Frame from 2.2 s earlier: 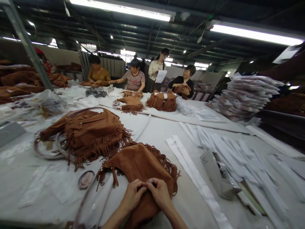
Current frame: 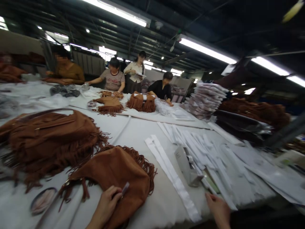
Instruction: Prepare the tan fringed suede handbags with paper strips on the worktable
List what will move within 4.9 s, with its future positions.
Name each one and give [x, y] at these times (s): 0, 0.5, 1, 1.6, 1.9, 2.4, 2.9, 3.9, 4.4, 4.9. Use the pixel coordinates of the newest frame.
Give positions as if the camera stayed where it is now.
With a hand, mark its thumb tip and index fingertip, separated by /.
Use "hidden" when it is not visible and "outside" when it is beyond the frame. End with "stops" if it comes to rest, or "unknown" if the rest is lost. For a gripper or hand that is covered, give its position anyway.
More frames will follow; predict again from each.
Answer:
tan fringed suede handbag: [117, 178] [116, 179] [115, 179] [118, 177] [118, 178] [120, 175] [121, 172] [118, 175] stops
right hand: [205, 191]/[204, 194] [122, 193]/[121, 198] [122, 188]/[123, 193] stops

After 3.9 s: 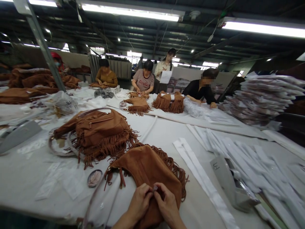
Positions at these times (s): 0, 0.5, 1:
left hand: [152, 192]/[155, 195] [151, 195]/[155, 186] [154, 192]/[155, 193]
right hand: [156, 191]/[153, 187] [156, 194]/[153, 196] [157, 191]/[155, 188]

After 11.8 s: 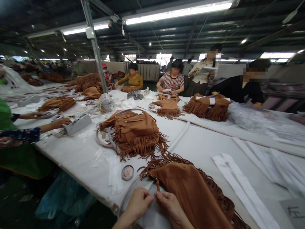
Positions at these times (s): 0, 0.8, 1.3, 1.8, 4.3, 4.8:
tan fringed suede handbag: [191, 194] [190, 190] [188, 189] [187, 187] [198, 201] [196, 198]
small clear plastic sleeve: [152, 191] [152, 191] hidden hidden hidden [154, 197]
left hand: [152, 196]/[151, 203] [154, 206]/[152, 208] unknown

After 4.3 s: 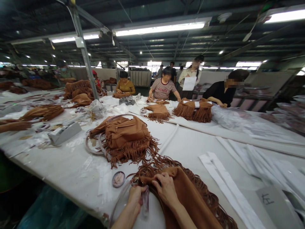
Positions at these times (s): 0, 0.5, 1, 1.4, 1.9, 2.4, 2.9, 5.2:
tan fringed suede handbag: [183, 197] [182, 195] [176, 193] [176, 193] [173, 192] [172, 192] [174, 192] hidden
small clear plastic sleeve: hidden [144, 199] [143, 202] [144, 201] [141, 193] hidden hidden hidden
right hand: [154, 180]/[154, 181] [155, 183]/[153, 183] [145, 185]/[147, 195] [146, 188]/[147, 194] [145, 189]/[147, 197] [143, 190]/[146, 198] [143, 189]/[145, 196] outside

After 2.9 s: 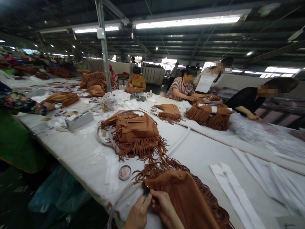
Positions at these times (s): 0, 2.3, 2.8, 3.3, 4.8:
tan fringed suede handbag: [181, 198] hidden hidden [181, 210] [184, 204]
right hand: [150, 188]/[150, 195] outside outside outside [149, 189]/[153, 198]

